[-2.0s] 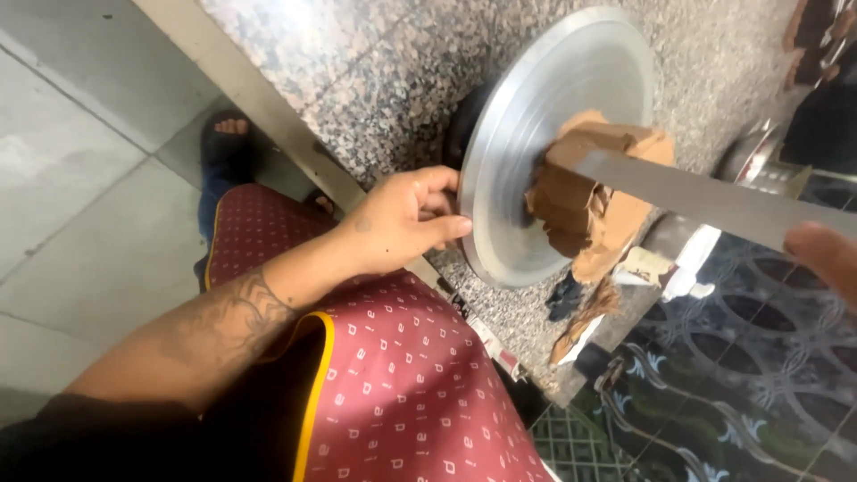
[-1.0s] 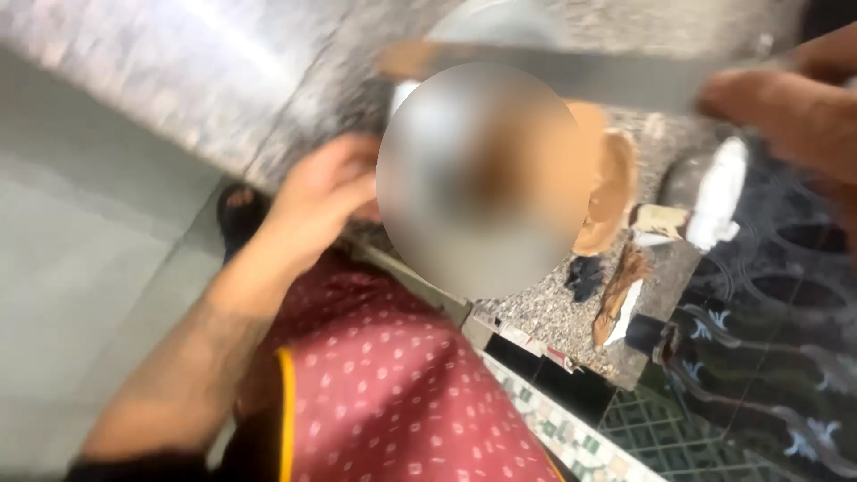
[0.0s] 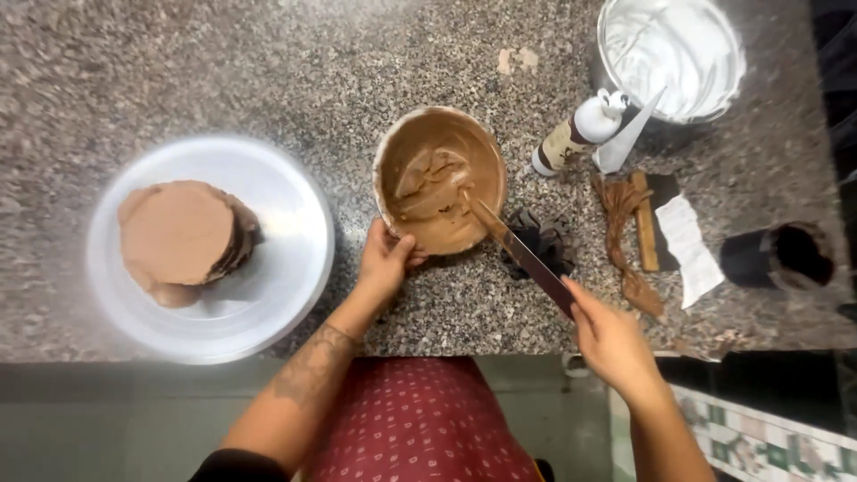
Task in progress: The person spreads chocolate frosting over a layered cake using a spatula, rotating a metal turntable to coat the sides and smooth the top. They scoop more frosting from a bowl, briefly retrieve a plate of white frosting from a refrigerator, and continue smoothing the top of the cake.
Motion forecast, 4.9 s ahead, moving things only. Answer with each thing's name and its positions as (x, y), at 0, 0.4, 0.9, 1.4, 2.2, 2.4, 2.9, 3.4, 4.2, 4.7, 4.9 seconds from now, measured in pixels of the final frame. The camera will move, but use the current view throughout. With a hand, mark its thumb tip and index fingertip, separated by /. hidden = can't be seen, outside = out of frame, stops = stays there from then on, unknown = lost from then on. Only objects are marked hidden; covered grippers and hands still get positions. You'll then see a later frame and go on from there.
long metal icing spatula: (528, 261) (464, 281) (531, 324) (501, 299) (499, 316) (497, 299) (496, 328) (496, 299) (372, 164) (191, 255) (216, 227)
round metal cake turntable: (210, 249) (210, 249) (210, 249) (210, 249) (210, 249) (210, 249) (210, 249) (210, 249) (230, 253) (201, 260) (199, 261)
chocolate frosted layer cake: (185, 241) (185, 241) (185, 241) (185, 241) (185, 241) (185, 241) (185, 241) (185, 241) (201, 250) (179, 261) (182, 263)
metal bowl of chocolate frosting: (439, 181) (467, 197) (477, 205) (475, 211) (474, 222) (467, 218) (459, 213) (460, 210) (401, 207) stops
left hand: (406, 236)/(398, 227) (406, 255)/(402, 251) (406, 250)/(399, 247) (408, 252)/(402, 247) (409, 256)/(404, 247) (407, 256)/(402, 248) (394, 249)/(387, 242) (401, 251)/(396, 241) (258, 354)/(266, 322) (168, 332)/(185, 313) (173, 331)/(187, 313)
right hand: (575, 306)/(567, 275) (503, 307)/(485, 283) (578, 354)/(544, 325) (538, 319)/(526, 296) (551, 341)/(531, 316) (538, 326)/(524, 297) (549, 373)/(526, 341) (528, 326)/(521, 302) (478, 233)/(436, 202) (198, 269)/(164, 247) (215, 239)/(203, 209)

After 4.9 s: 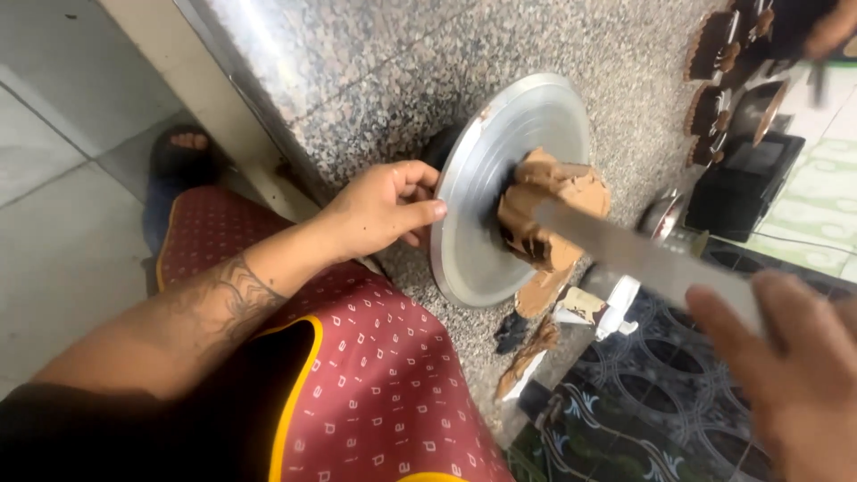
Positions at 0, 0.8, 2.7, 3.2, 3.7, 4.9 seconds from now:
long metal icing spatula: (656, 265) (621, 265) hidden hidden (777, 216) hidden
round metal cake turntable: (510, 190) (499, 190) (519, 167) (534, 173) (560, 169) (560, 169)
chocolate frosted layer cake: (554, 210) (539, 217) (549, 203) (551, 196) (534, 190) hidden
left hand: (442, 208)/(447, 200) (428, 240)/(432, 216) (437, 236)/(446, 221) (438, 237)/(449, 205) (367, 205)/(379, 179) (42, 359)/outside
right hand: (736, 328)/(737, 300) (731, 323)/(691, 279) unknown

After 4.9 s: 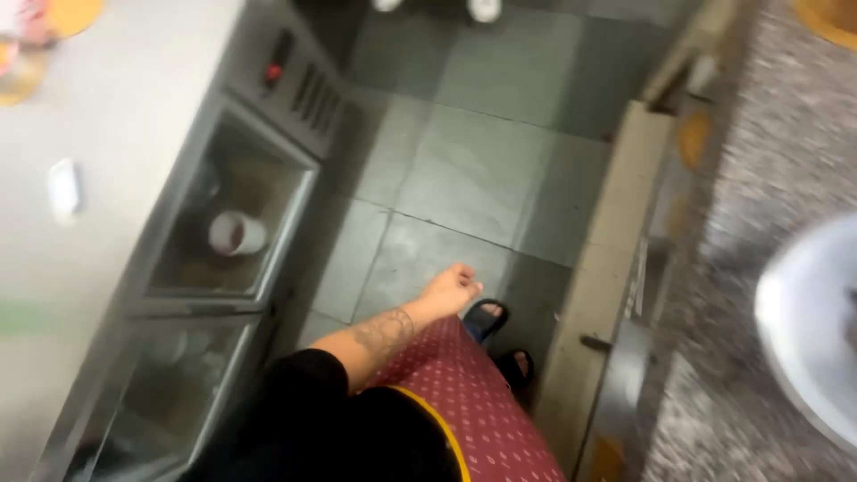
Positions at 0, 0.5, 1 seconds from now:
left hand: (478, 285)/(467, 272) (283, 331)/(265, 327) (156, 365)/(118, 348)

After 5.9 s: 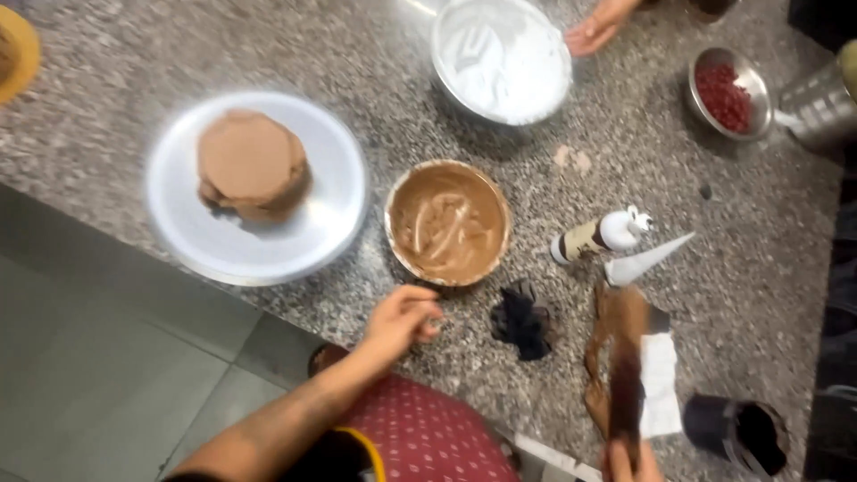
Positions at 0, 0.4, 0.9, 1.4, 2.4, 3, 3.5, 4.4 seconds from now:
long metal icing spatula: (625, 382) (580, 304) (511, 258) (527, 337) (458, 411) (505, 409) (540, 392) hidden
round metal cake turntable: (257, 187) (257, 187) (257, 187) (257, 187) (257, 187) (257, 187) (257, 187) (87, 173)
chocolate frosted layer cake: (253, 165) (253, 165) (253, 165) (253, 165) (253, 165) (253, 165) (253, 165) (130, 158)
metal bowl of chocolate frosting: (447, 224) (447, 224) (397, 210) (364, 238) (420, 308) (407, 268) (416, 266) (442, 275)
left hand: (427, 304)/(431, 296) (366, 294)/(372, 290) (397, 256)/(400, 258) (350, 294)/(367, 289) (338, 336)/(367, 361) (384, 315)/(428, 333) (379, 311)/(413, 329) (258, 267)/(283, 259)
right hand: (618, 441)/(616, 431) (625, 352)/(619, 318) (556, 273)/(553, 262) (553, 394)/(543, 379) (457, 462)/(460, 446) outside/(534, 443) (592, 470)/(586, 435) (615, 413)/(603, 357)

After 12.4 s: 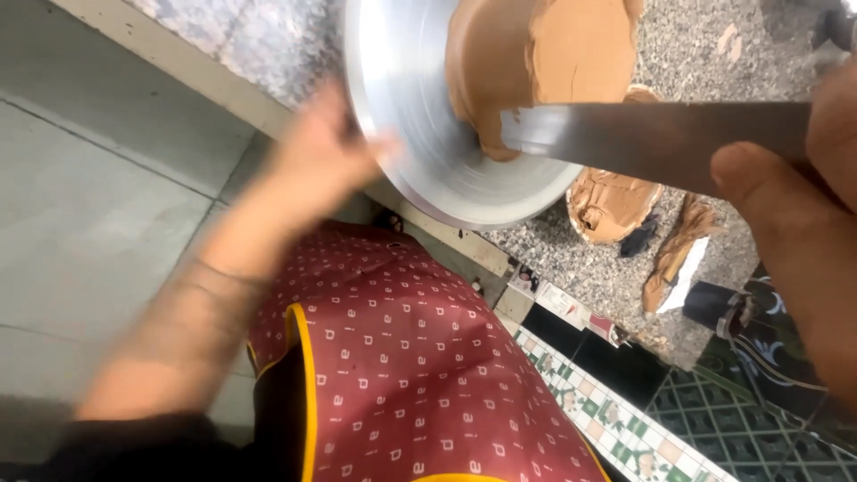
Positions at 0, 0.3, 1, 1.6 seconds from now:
long metal icing spatula: hidden (709, 172) (652, 217) (635, 279)
round metal cake turntable: (475, 74) (540, 82) (487, 113) (457, 76)
chocolate frosted layer cake: (542, 60) (611, 76) (517, 107) (464, 59)
left hand: (402, 141)/(387, 81) (428, 99)/(427, 58) (406, 173)/(406, 150) (546, 231)/(568, 260)

